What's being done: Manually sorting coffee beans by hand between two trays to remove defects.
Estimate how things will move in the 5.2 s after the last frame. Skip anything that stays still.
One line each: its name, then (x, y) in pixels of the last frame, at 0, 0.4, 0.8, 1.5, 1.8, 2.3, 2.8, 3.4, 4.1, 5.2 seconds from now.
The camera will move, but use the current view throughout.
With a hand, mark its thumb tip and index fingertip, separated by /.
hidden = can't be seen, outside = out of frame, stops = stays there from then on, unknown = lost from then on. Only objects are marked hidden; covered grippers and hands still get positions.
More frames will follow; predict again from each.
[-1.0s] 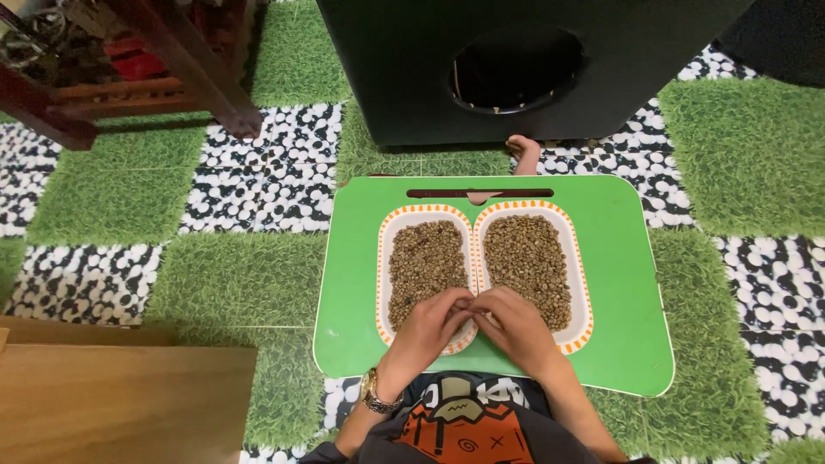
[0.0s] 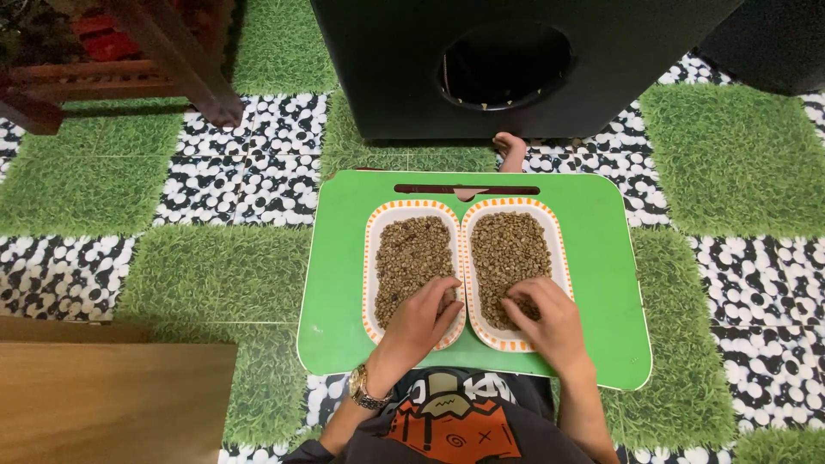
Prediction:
pinch of brown coffee beans: hidden hidden hidden hidden hidden (435, 289) (462, 304) (466, 306) (462, 302) (470, 301)
left hand: (458, 300)/(460, 283) (462, 309)/(469, 289) (463, 311)/(469, 295) (441, 308)/(430, 292) (440, 300)/(435, 293) (438, 292)/(437, 294) (459, 305)/(464, 305) stops
right hand: (505, 299)/(509, 295) (474, 312)/(472, 306) (470, 311)/(468, 308) (473, 311)/(470, 307) (474, 311)/(471, 307) (477, 312)/(475, 307) (467, 307)/(466, 304) (470, 306)/(471, 304) (501, 298)/(505, 296) (471, 303)/(470, 300)

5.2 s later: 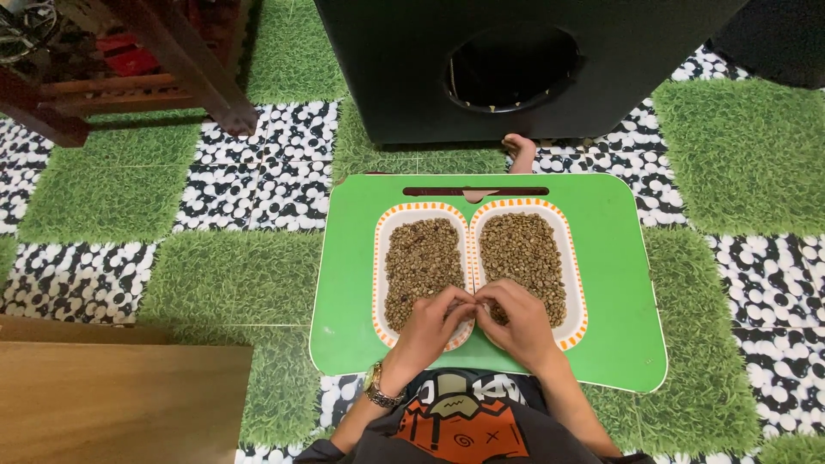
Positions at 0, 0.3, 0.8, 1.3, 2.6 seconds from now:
left hand: (467, 306)/(474, 303) (465, 303)/(471, 304) (470, 310)/(475, 309) (467, 306)/(481, 304) (473, 306)/(487, 273)
right hand: (475, 303)/(474, 300) (506, 291)/(506, 288) (473, 310)/(476, 301) (479, 306)/(481, 299) (466, 308)/(475, 301)

